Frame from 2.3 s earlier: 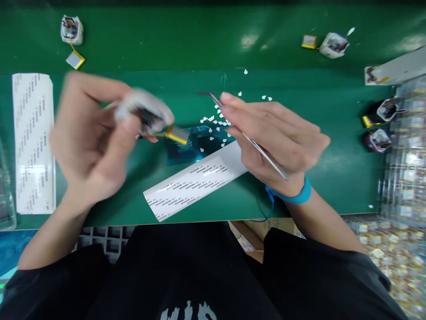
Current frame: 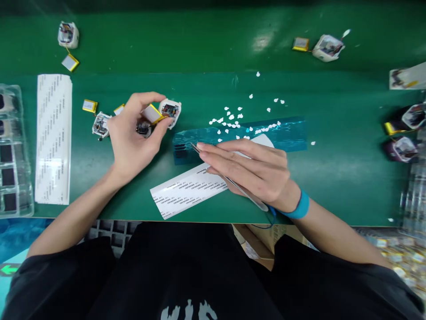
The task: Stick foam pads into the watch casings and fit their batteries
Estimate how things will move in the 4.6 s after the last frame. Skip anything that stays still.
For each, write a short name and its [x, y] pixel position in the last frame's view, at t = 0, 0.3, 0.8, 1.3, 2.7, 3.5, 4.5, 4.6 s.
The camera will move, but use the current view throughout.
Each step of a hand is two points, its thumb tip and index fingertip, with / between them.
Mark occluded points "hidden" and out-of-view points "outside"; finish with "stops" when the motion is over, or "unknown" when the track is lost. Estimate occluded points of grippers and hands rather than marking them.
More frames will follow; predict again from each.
metal tweezers: [230, 180] [231, 180] [315, 73] [320, 36] [213, 159] [219, 172] stops
white watch casing with battery: [170, 112] [170, 108] [150, 8] stops
white watch casing with battery: [328, 48] [328, 48] [328, 48] [302, 39] [187, 152] [186, 156] [189, 159] [190, 160]
left hand: [174, 117]/[167, 101] [174, 125]/[161, 130] [170, 129]/[173, 128] [172, 137]/[179, 137] [192, 152]/[203, 145] [190, 157]/[200, 144] [195, 159]/[204, 152] [195, 162]/[205, 156]
right hand: [211, 165]/[194, 159] [213, 165]/[197, 159] [305, 75]/[280, 61] [282, 56]/[307, 41] [206, 149]/[200, 147] [209, 151]/[199, 155] [211, 149]/[202, 146] [210, 152]/[201, 148]

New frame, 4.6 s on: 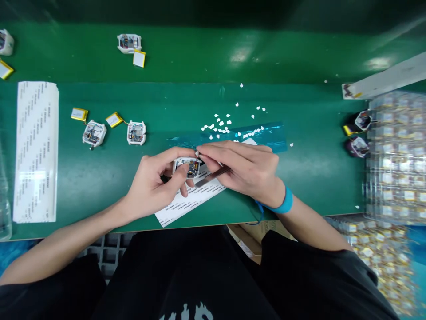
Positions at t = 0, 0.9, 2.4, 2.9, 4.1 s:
metal tweezers: [212, 176] [210, 173] [222, 154] [301, 155] [275, 157]
white watch casing with battery: [188, 166] [186, 166] [191, 178] [208, 201] [198, 167]
left hand: [192, 167]/[201, 161] [191, 165]/[195, 157] [198, 179]/[193, 170] [208, 202]/[206, 203] [204, 179]/[214, 150]
right hand: [205, 157]/[197, 154] [218, 149]/[197, 146] [192, 173]/[200, 176] [305, 143]/[263, 168] [250, 150]/[233, 158]

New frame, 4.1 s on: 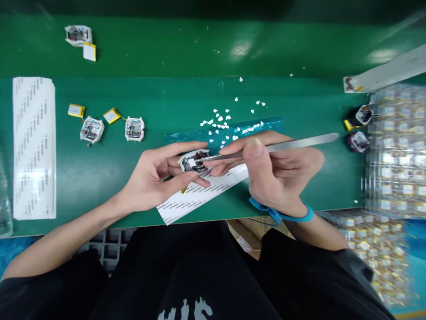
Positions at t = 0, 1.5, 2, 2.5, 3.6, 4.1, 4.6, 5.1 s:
metal tweezers: [270, 148] [229, 137] [212, 142] [222, 141] [211, 179] [210, 181] [207, 183] [205, 184]
white watch casing with battery: [195, 162] [163, 127] [167, 147] [171, 165] [170, 135] stops
left hand: [201, 174]/[211, 145] [168, 131]/[175, 128] unknown
right hand: [245, 142]/[229, 150] [208, 141]/[195, 141] [198, 146]/[186, 146] [206, 144]/[191, 141] [199, 172]/[190, 164] [199, 174]/[190, 165] [199, 178]/[189, 166] [197, 179]/[187, 169]

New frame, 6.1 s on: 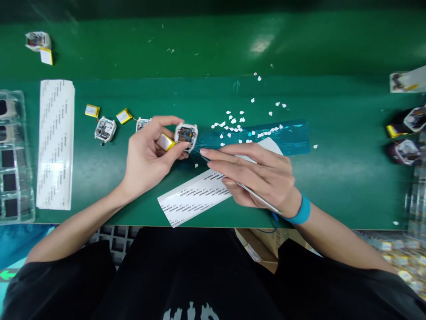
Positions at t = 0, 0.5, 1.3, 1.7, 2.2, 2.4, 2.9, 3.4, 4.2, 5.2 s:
metal tweezers: [241, 184] [251, 164] hidden hidden hidden hidden [220, 168] [222, 173] [225, 181] [205, 191]
white watch casing with battery: [186, 136] [232, 144] [201, 70] stops
white watch casing with battery: [143, 126] [151, 128] [160, 129] [157, 128] [177, 152] [178, 155] [188, 169] [183, 166] [187, 173] [187, 175]
left hand: [194, 145]/[186, 123] [173, 137]/[175, 124] [167, 133]/[156, 116] [165, 135]/[161, 121] [188, 144]/[177, 139] [196, 157]/[178, 146] [197, 166]/[194, 159] [190, 163]/[194, 152] [200, 174]/[203, 161] [196, 170]/[190, 168]
right hand: [219, 175]/[206, 166] [222, 160]/[225, 164] [212, 157]/[207, 144] [203, 147]/[201, 138] [188, 157]/[176, 138] [196, 157]/[186, 152] [208, 161]/[201, 157] [210, 160]/[192, 161] [215, 159]/[195, 157] [209, 171]/[192, 156]

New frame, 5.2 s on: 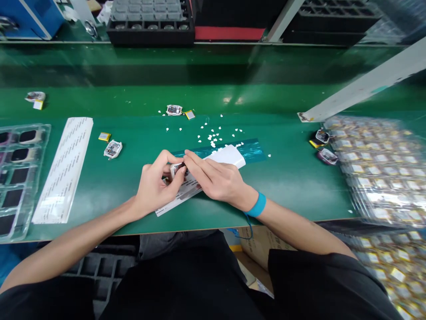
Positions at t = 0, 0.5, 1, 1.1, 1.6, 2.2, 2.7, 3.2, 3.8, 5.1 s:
metal tweezers: [193, 187] [204, 158] [213, 160] [215, 163] [239, 153] [234, 159] [248, 142] [224, 151] [224, 155] [204, 169]
white watch casing with battery: [178, 171] [180, 176] [183, 167] [184, 168] [200, 192] [196, 184] [184, 164] [188, 163] [186, 167] [175, 170]
left hand: [185, 169]/[181, 168] [186, 173]/[183, 172] [189, 168]/[187, 162] [190, 170]/[187, 168] [196, 190]/[204, 187] [193, 184]/[197, 185] [188, 161]/[192, 155] [194, 174]/[197, 152] [188, 165]/[195, 157] [172, 168]/[176, 173]
right hand: [195, 170]/[182, 160] [182, 168]/[186, 172] [187, 168]/[188, 171] [194, 163]/[193, 172] [230, 150]/[221, 157] [227, 156]/[218, 167] [233, 135]/[217, 149] [211, 145]/[200, 158] [213, 148]/[199, 157] [195, 163]/[181, 166]

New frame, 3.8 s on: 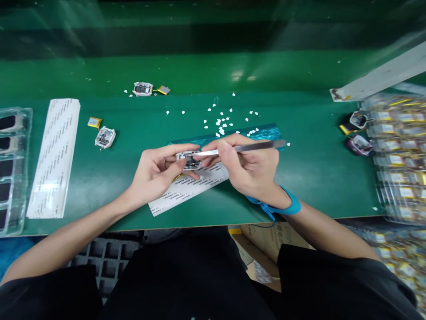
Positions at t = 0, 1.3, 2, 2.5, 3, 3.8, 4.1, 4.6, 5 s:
metal tweezers: [240, 148] [210, 161] [232, 162] [217, 177] [216, 184] [224, 168] [226, 166] [218, 176] [218, 175]
white watch casing with battery: [189, 161] [177, 166] [164, 122] [171, 134] [172, 128] [180, 133] [173, 128] [164, 124] [157, 50]
left hand: [191, 158]/[200, 148] [173, 161]/[178, 166] [161, 128]/[165, 129] [176, 142]/[164, 148] [179, 147]/[164, 154] [186, 144]/[173, 144] [182, 140]/[167, 134] [159, 129]/[155, 127] [139, 118]/[138, 105]
right hand: [225, 139]/[206, 150] [199, 154]/[183, 158] [223, 155]/[200, 152] [208, 167]/[195, 166] [206, 175]/[192, 172] [208, 162]/[190, 158] [210, 159]/[193, 154] [206, 165]/[194, 161] [207, 165]/[196, 163]

